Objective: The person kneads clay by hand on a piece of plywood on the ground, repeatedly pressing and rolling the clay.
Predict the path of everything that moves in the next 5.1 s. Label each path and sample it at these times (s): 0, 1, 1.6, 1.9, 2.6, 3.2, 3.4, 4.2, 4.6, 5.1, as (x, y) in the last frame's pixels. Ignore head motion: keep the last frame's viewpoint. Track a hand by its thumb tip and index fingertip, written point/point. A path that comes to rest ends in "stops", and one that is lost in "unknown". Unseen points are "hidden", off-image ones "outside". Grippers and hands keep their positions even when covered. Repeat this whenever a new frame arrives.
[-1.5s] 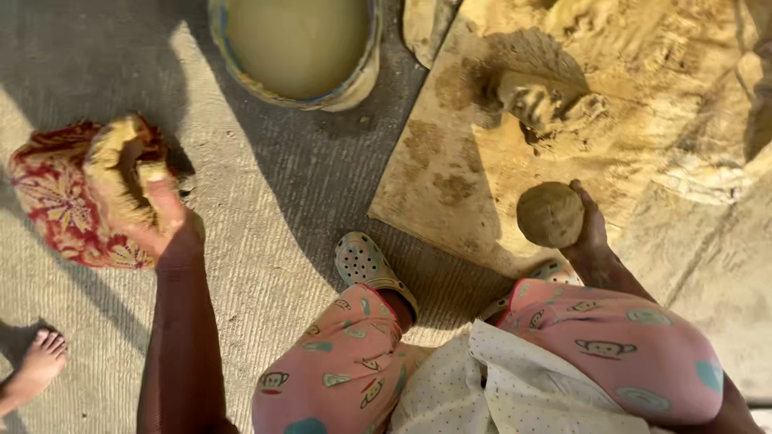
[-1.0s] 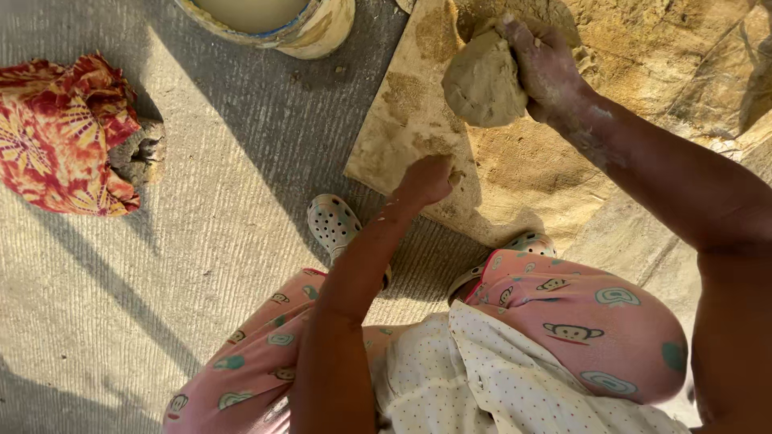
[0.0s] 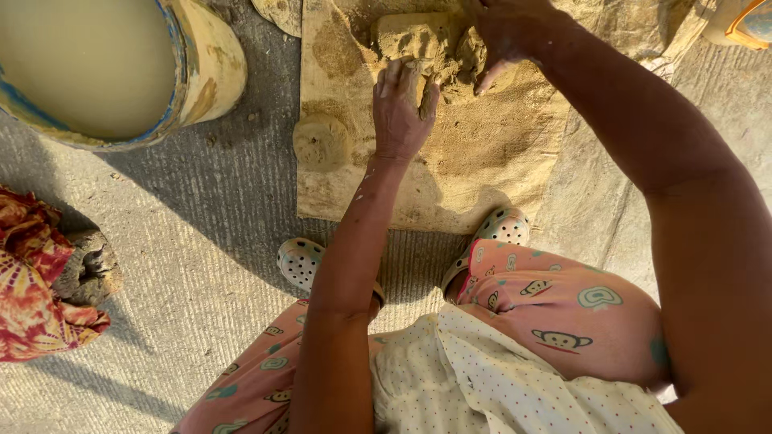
kneaded clay ball: (473, 58) (484, 81) (529, 110) (524, 123) (485, 114) (456, 147) (440, 140) (406, 139) (479, 105) (527, 99)
left hand: (432, 82)/(417, 65) (430, 28)/outside (488, 81)/(500, 56) (502, 109)/(519, 63) (460, 72)/(466, 63) (415, 121)/(446, 107) (405, 125)/(429, 113) (355, 145)/(377, 124) (411, 102)/(452, 72) (458, 74)/(515, 53)
right hand: (482, 99)/(463, 4) (469, 83)/(474, 73) (567, 215)/(674, 95) (503, 175)/(519, 102) (497, 143)/(510, 104) (443, 151)/(449, 121) (432, 161)/(446, 128) (489, 70)/(495, 12) (581, 60)/(541, 15) (630, 90)/(617, 17)

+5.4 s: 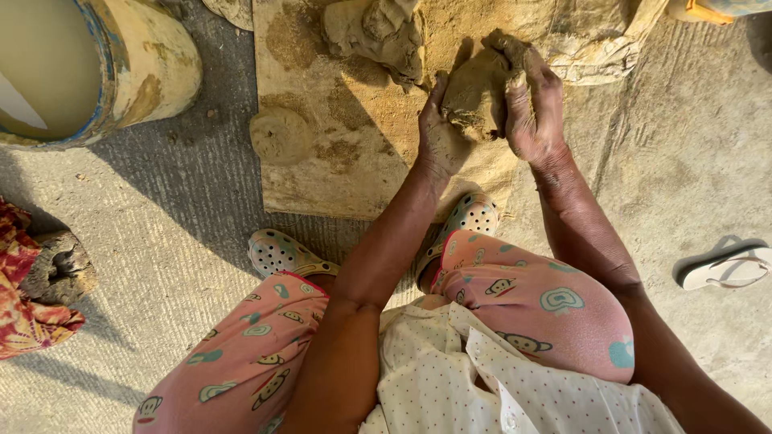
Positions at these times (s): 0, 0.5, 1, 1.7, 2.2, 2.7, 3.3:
kneaded clay ball: (478, 94) (474, 116) (476, 85) (446, 153) (412, 130) (381, 160) (267, 71)
left hand: (426, 78)/(455, 48) (420, 76)/(456, 46) (414, 72)/(458, 44) (415, 121)/(452, 114) (374, 125)/(385, 107) (340, 161)/(367, 134) (323, 167)/(347, 155)
right hand: (519, 85)/(524, 31) (569, 71)/(543, 30) (565, 68)/(516, 21) (463, 147)/(432, 144) (431, 112)/(433, 121) (383, 178)/(374, 158) (283, 91)/(254, 76)

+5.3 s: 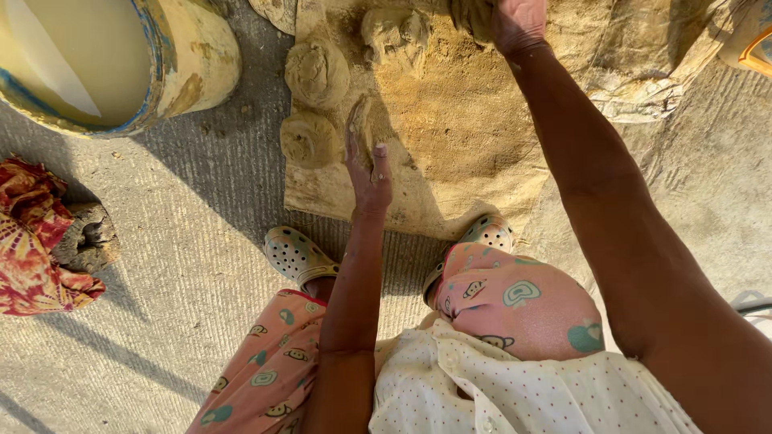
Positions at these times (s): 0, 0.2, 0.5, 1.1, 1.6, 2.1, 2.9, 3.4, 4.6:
kneaded clay ball: hidden (499, 55) (460, 178) (536, 158) (494, 191) (475, 169) (559, 207) (564, 209) (512, 201)
left hand: (379, 139)/(359, 114) (371, 133)/(350, 106) (424, 116)/(480, 98) (504, 155)/(517, 90) (474, 101)/(464, 73) (423, 99)/(455, 74) (473, 120)/(521, 81) (474, 113)/(519, 84) (438, 120)/(493, 93)

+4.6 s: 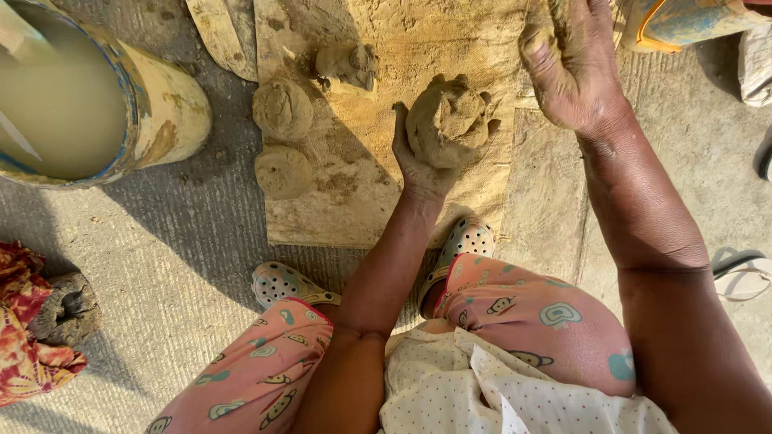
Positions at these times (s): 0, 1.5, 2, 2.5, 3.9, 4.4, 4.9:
kneaded clay ball: (448, 123) (241, 149) (221, 171) (235, 192) stops
rough clay lump: (346, 66) (346, 66) (346, 66) hidden (416, 124) (418, 153) (404, 150)
left hand: (389, 96)/(434, 64) (322, 173)/(355, 147) (342, 185)/(369, 174) (357, 176)/(377, 161) (386, 106)/(420, 90) (354, 119)/(372, 106) (366, 124)/(398, 107)
right hand: (554, 11)/outside (320, 157)/(303, 147) (300, 189)/(265, 182) unknown

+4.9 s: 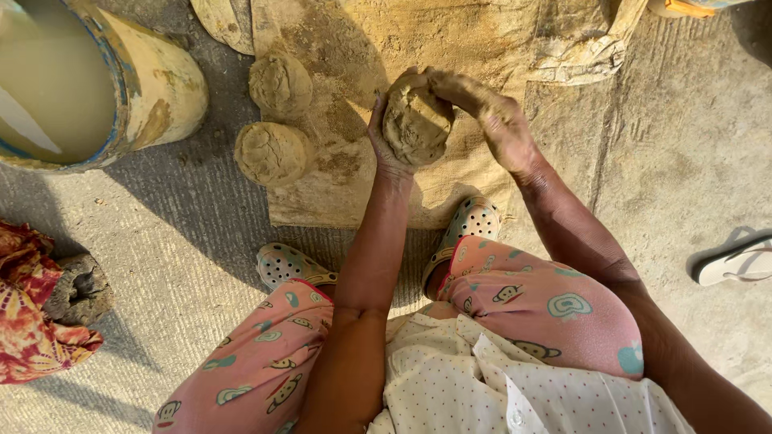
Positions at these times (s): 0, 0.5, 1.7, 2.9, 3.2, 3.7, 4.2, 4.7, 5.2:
rough clay lump: (416, 118) (471, 59) (502, 71) (400, 97) (402, 91) (403, 100) (407, 71) (456, 81) (295, 26)
left hand: (379, 90)/(412, 72) (393, 33)/outside (443, 20)/outside (364, 82)/(386, 60) (368, 78)/(388, 57) (366, 94)/(381, 69) (366, 71)/(387, 49) (398, 64)/(414, 43) (283, 106)/(257, 109)
right hand: (493, 115)/(463, 87) (687, 2)/outside (610, 38)/outside outside outside outside (498, 26)/outside (488, 22)/(452, 24) outside

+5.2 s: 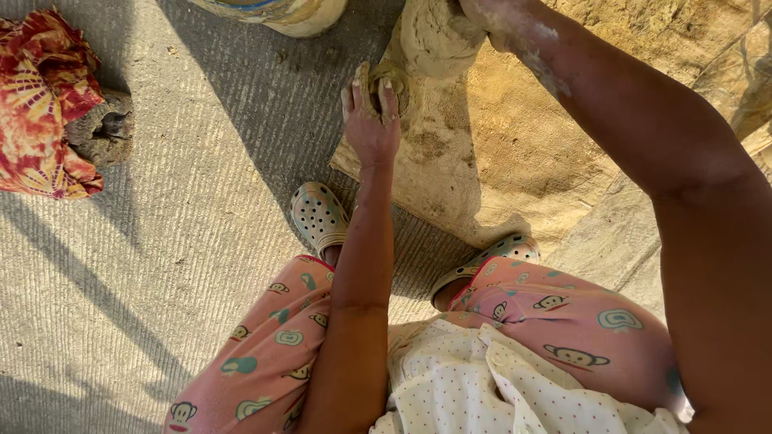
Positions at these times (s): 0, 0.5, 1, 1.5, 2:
rough clay lump: (440, 22) (432, 48) (447, 41) stops
left hand: (389, 86)/(358, 77) (407, 91)/(370, 67) (558, 30)/outside outside outside
right hand: outside (426, 18)/outside (643, 96)/(687, 64) (758, 78)/outside unknown

